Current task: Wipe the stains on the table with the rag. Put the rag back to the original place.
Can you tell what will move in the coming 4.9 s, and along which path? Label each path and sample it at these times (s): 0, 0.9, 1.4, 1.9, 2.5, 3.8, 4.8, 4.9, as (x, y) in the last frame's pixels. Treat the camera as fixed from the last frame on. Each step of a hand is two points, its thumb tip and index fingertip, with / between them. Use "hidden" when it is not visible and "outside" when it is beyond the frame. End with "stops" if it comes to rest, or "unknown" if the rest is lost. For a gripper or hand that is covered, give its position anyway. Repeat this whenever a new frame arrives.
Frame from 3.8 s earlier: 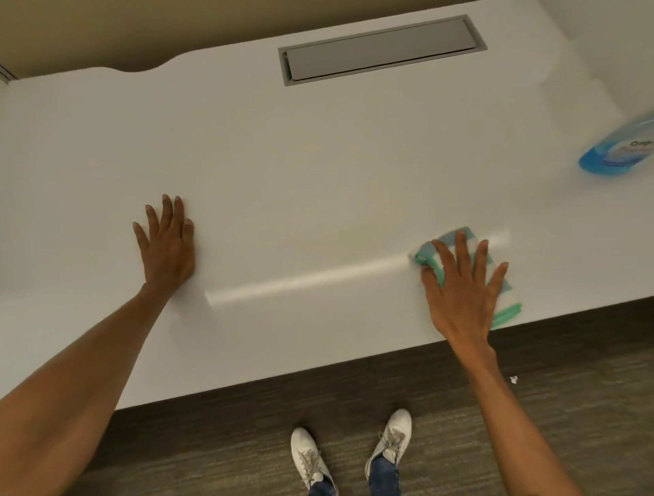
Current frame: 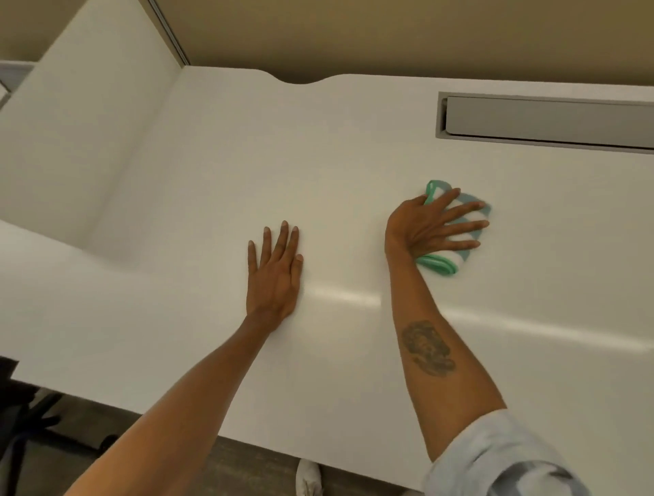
striped green and yellow rag: (453, 227) (399, 287) (386, 337) (377, 178) (344, 246) (374, 482) (615, 473) outside
left hand: (294, 256)/(291, 228) (294, 257)/(290, 230) (292, 257)/(288, 229) (292, 256)/(287, 228) (291, 257)/(287, 230) (332, 284)/(347, 274) outside/(584, 389) outside/(628, 378)
right hand: (426, 190)/(458, 183) (364, 309)/(356, 282) (362, 290)/(397, 288) (349, 162)/(367, 150) (312, 259)/(307, 236) (426, 462)/(365, 398) outside outside

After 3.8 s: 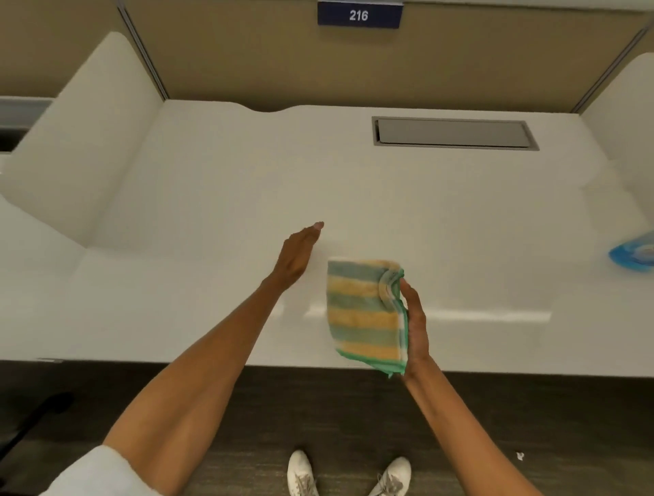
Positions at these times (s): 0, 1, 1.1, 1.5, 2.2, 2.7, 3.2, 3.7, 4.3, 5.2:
striped green and yellow rag: (367, 315) (481, 266) (496, 258) (518, 221) (504, 181) (555, 170) (632, 156) outside (641, 184) (639, 185)
left hand: (320, 228)/(327, 228) (487, 222)/(465, 239) (494, 204)/(480, 225) (477, 210)/(469, 223) (481, 172)/(471, 169) (530, 161)/(520, 158) (612, 148)/(593, 142) (648, 160)/(635, 147) (635, 178)/(624, 177) (632, 185)/(622, 180)
right hand: (393, 282)/(354, 277) (529, 225)/(498, 236) (540, 219)/(510, 228) (573, 199)/(539, 200) (547, 174)/(545, 173) (596, 170)/(604, 163) outside outside outside (652, 181)/outside

